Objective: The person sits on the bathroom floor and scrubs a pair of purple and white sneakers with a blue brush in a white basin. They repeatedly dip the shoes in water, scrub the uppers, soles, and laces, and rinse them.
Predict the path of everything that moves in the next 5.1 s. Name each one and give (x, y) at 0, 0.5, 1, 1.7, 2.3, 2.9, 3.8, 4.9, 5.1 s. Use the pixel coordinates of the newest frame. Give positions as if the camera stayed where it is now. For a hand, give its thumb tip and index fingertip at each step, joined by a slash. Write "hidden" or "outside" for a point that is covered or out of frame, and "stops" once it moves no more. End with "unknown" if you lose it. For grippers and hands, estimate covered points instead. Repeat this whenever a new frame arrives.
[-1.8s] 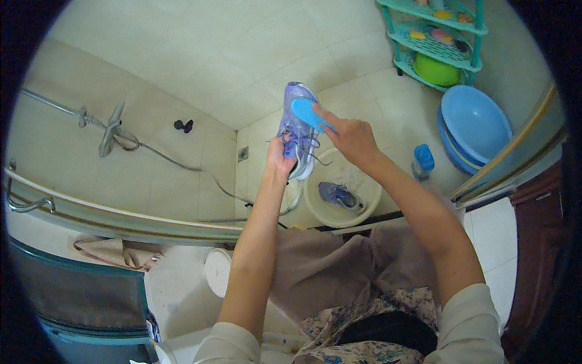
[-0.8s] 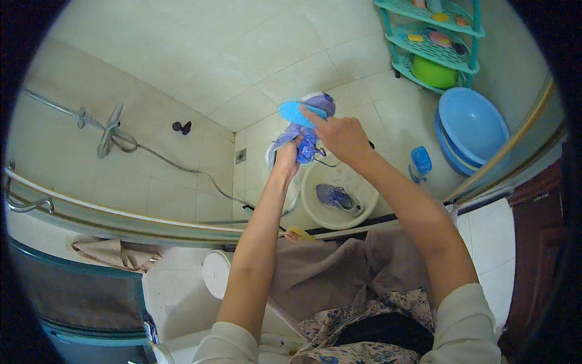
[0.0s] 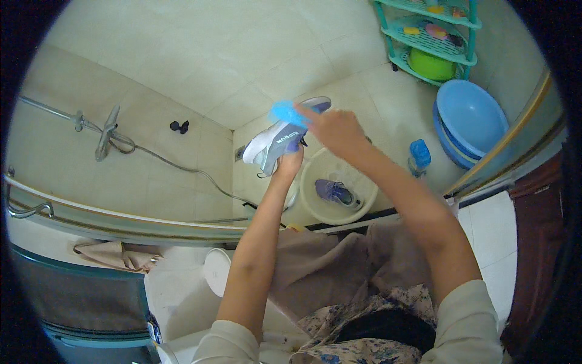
purple and white sneaker: (284, 135) (287, 130) (303, 128) (286, 132) (286, 133) (283, 135) (291, 132) (302, 129) (287, 132)
blue scrub brush: (290, 115) (323, 90) (313, 92) (307, 98) (319, 92) (310, 102) (308, 93) (316, 89) (301, 109)
left hand: (298, 141)/(299, 134) (294, 135)/(295, 130) (302, 126)/(307, 123) (298, 136)/(300, 126) (299, 140)/(304, 128) (297, 138)/(298, 128) (298, 128)/(297, 124) (296, 127)/(299, 123) (291, 131)/(292, 129)
right hand: (317, 123)/(304, 101) (335, 107)/(330, 88) (324, 111)/(320, 91) (324, 115)/(314, 95) (329, 108)/(322, 88) (322, 117)/(314, 97) (322, 112)/(315, 91) (327, 108)/(321, 87) (314, 123)/(306, 102)

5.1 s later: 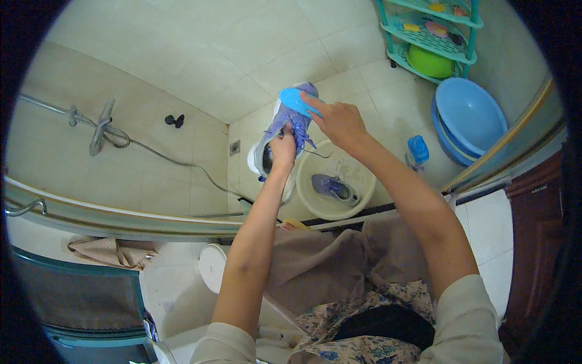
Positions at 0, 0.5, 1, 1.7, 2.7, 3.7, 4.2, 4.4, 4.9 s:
purple and white sneaker: (285, 126) (283, 121) (271, 123) (282, 117) (280, 118) (286, 119) (291, 128) (297, 128) (283, 125)
blue scrub brush: (299, 102) (290, 96) (296, 85) (278, 89) (266, 110) (299, 122) (299, 118) (280, 105) (302, 131)
left hand: (288, 125)/(289, 122) (292, 122)/(291, 117) (283, 119)/(281, 113) (272, 118)/(273, 114) (266, 124)/(271, 115) (272, 110)/(288, 111) (273, 115)/(288, 112) (282, 116)/(295, 111) (268, 118)/(278, 110)
right hand: (312, 117)/(305, 95) (313, 106)/(301, 86) (308, 99)/(294, 80) (296, 104)/(283, 83) (282, 119)/(269, 97) (311, 134)/(302, 111) (310, 126)/(300, 106) (298, 116)/(286, 94) (313, 140)/(302, 121)

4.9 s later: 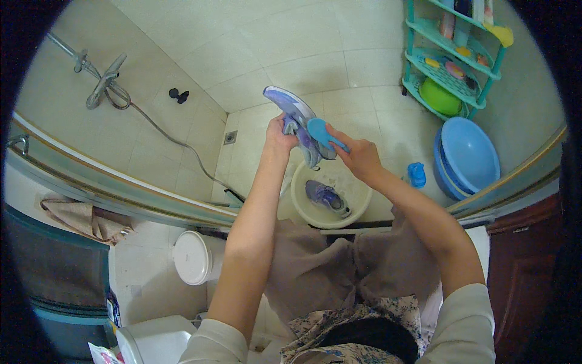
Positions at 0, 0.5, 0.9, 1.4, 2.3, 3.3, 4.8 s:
purple and white sneaker: (300, 124) (298, 126) (310, 127) (310, 127) (310, 127) (302, 120) (315, 117)
blue scrub brush: (325, 134) (325, 129) (335, 90) (330, 98) (324, 107) (325, 118) (336, 93)
left hand: (287, 113)/(299, 108) (286, 115)/(297, 108) (291, 115)/(304, 110) (291, 114)/(304, 108) (293, 114)/(307, 108) (285, 109)/(299, 101) (318, 111)/(321, 108)
right hand: (333, 145)/(327, 124) (330, 135)/(327, 118) (337, 101)/(338, 90) (335, 110)/(337, 96) (333, 120)/(331, 99) (334, 133)/(331, 109) (341, 112)/(341, 89)

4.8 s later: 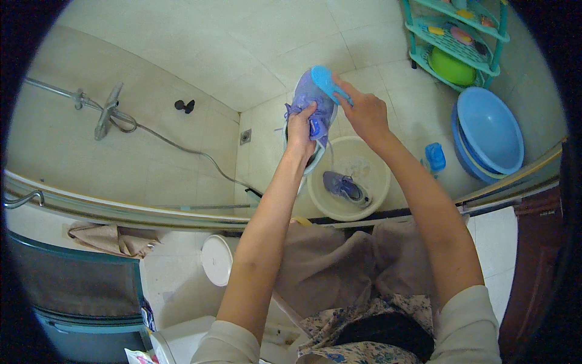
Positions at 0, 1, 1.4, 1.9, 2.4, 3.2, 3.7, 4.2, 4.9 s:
purple and white sneaker: (312, 112) (305, 122) (304, 123) (309, 120) (315, 116) (294, 122) (289, 124) (289, 123) (284, 126)
blue scrub brush: (327, 84) (312, 95) (311, 110) (318, 93) (322, 83) (326, 80) (310, 95) (318, 100) (305, 114)
left hand: (313, 105)/(316, 101) (297, 115)/(302, 110) (288, 112)/(293, 108) (305, 113)/(308, 108) (318, 115)/(322, 113) (318, 122)/(319, 129) (318, 121)/(317, 114) (316, 124)/(315, 118) (314, 134)/(314, 121)
right hand: (337, 103)/(332, 77) (323, 111)/(320, 88) (322, 121)/(318, 100) (334, 106)/(328, 85) (341, 103)/(327, 80) (344, 95)/(330, 75) (334, 105)/(318, 86) (339, 111)/(323, 93) (335, 116)/(312, 103)

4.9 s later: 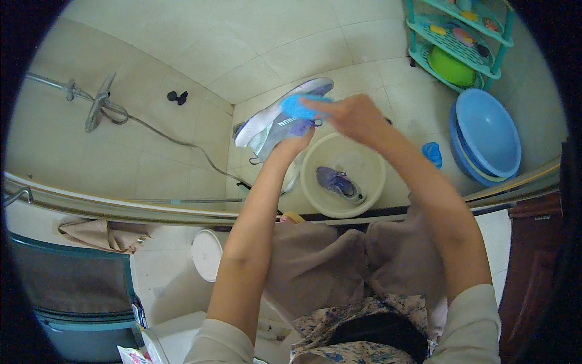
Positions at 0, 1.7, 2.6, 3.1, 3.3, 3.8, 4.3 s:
purple and white sneaker: (280, 118) (308, 104) (308, 104) (304, 106) (315, 104) (305, 107) (293, 110)
blue scrub brush: (303, 107) (328, 67) (316, 74) (319, 83) (333, 67) (323, 68) (314, 77)
left hand: (311, 127)/(311, 114) (317, 105)/(322, 101) (314, 107)/(317, 106) (308, 106)/(312, 100) (316, 103)/(320, 99) (308, 108)/(314, 102) (311, 114)/(313, 116)
right hand: (334, 110)/(311, 96) (339, 83)/(333, 59) (331, 89)/(323, 67) (336, 99)/(324, 78) (344, 81)/(340, 57) (343, 88)/(328, 60) (338, 93)/(321, 69)

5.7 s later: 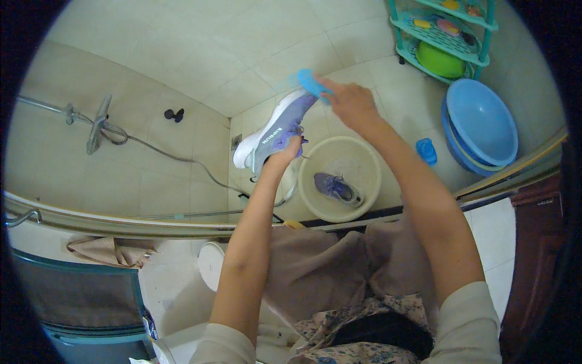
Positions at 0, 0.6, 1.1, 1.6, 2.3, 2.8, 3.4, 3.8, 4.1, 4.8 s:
purple and white sneaker: (276, 130) (281, 121) (289, 116) (291, 120) (284, 115) (285, 121) (291, 124) (281, 124) (278, 123) (273, 127)
blue scrub brush: (313, 85) (321, 77) (300, 72) (298, 83) (318, 80) (290, 99) (303, 111) (292, 112) (270, 102) (299, 111)
left hand: (300, 132)/(300, 126) (292, 127)/(294, 128) (289, 119)/(292, 117) (294, 117)/(298, 114) (276, 108)/(279, 102) (280, 115)/(284, 110) (278, 118)/(285, 111) (275, 120)/(281, 113) (275, 122)/(281, 112) (301, 129)/(300, 122)
right hand: (324, 98)/(314, 76) (327, 93)/(321, 73) (312, 87)/(304, 62) (313, 102)/(299, 79) (324, 93)/(321, 68) (305, 114)/(292, 91) (315, 124)/(304, 98) (303, 123)/(289, 100) (285, 112)/(266, 88) (313, 119)/(298, 100)

